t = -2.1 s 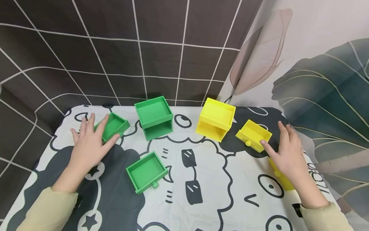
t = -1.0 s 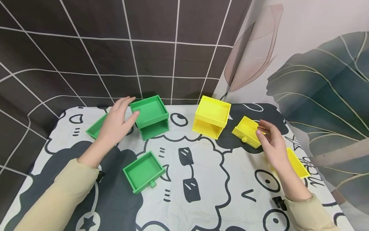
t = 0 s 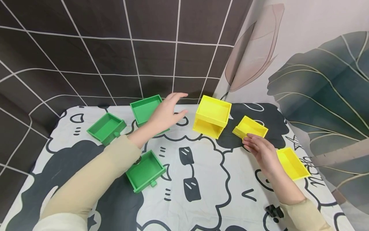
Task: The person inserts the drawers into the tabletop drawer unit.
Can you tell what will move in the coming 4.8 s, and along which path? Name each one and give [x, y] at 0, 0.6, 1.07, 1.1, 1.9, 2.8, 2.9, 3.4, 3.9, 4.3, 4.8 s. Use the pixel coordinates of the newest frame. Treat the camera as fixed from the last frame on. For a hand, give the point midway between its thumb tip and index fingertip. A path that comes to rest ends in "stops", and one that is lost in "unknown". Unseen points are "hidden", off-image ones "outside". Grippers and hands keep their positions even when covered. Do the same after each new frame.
yellow drawer with knob: [250, 131] [250, 131] [250, 131] [250, 131] [251, 132] [251, 131] [251, 130] [246, 130] [243, 133] [239, 138] [228, 139]
left hand: [189, 103] [205, 105] [203, 101] [203, 101] [208, 101] [203, 102] [202, 103] [199, 103] stops
right hand: [252, 136] [248, 141] [249, 139] [249, 139] [249, 137] [251, 136] [252, 136] [250, 137] [250, 141] [246, 148] [235, 150]

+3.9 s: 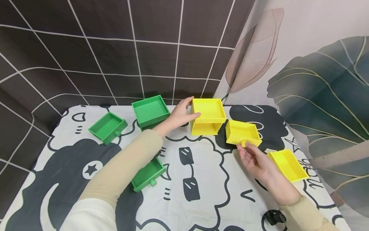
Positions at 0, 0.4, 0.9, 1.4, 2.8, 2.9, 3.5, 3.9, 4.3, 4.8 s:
yellow drawer with knob: [243, 133] [239, 138] [228, 139] [216, 138] [209, 132] [209, 132] [209, 128] [208, 125] stops
right hand: [249, 142] [246, 149] [234, 150] [223, 151] [213, 141] [213, 140] [213, 131] [212, 126] [212, 126] [219, 134]

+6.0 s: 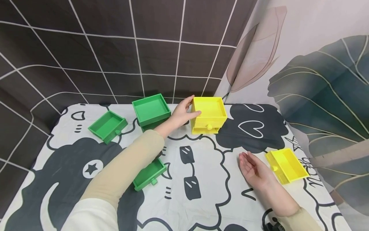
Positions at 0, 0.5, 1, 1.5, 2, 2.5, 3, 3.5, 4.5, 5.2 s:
yellow drawer with knob: [287, 166] [287, 166] [287, 166] [287, 166] [287, 166] [287, 164] [286, 164] [281, 162] [251, 150] [234, 147]
right hand: [250, 152] [259, 158] [266, 163] [273, 164] [280, 166] [282, 166] [282, 166] [277, 164] [250, 158] [233, 157]

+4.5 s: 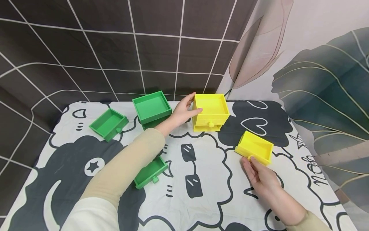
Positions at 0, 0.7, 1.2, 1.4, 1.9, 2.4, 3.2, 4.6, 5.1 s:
yellow drawer with knob: [254, 148] [236, 145] [224, 143] [219, 143] [212, 140] [209, 139] [210, 137] [210, 136] [210, 134]
right hand: [253, 157] [235, 156] [223, 155] [219, 154] [212, 152] [211, 150] [212, 148] [213, 145] [212, 141]

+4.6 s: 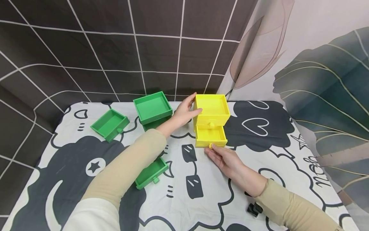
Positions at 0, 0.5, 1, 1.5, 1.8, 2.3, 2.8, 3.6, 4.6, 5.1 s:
yellow drawer with knob: [211, 136] [210, 134] [210, 132] [210, 130] stops
right hand: [214, 146] [213, 142] [212, 134] [211, 130] [212, 131] [213, 133] [211, 129] [195, 116] [174, 104] [173, 99]

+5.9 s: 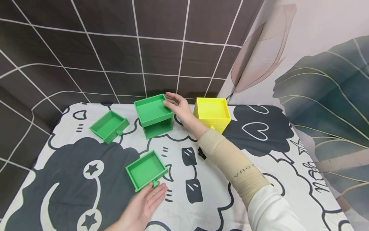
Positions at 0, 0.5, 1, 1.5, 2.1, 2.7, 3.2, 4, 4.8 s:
green drawer with knob: [147, 171] [147, 171] [145, 169] [146, 159] [151, 144] [154, 138] [155, 135] [156, 126] [156, 127]
left hand: [158, 183] [160, 182] [157, 180] [153, 172] [157, 158] [158, 151] [160, 146] [161, 128] [153, 136]
right hand: [167, 97] [166, 97] [168, 99] [171, 101] stops

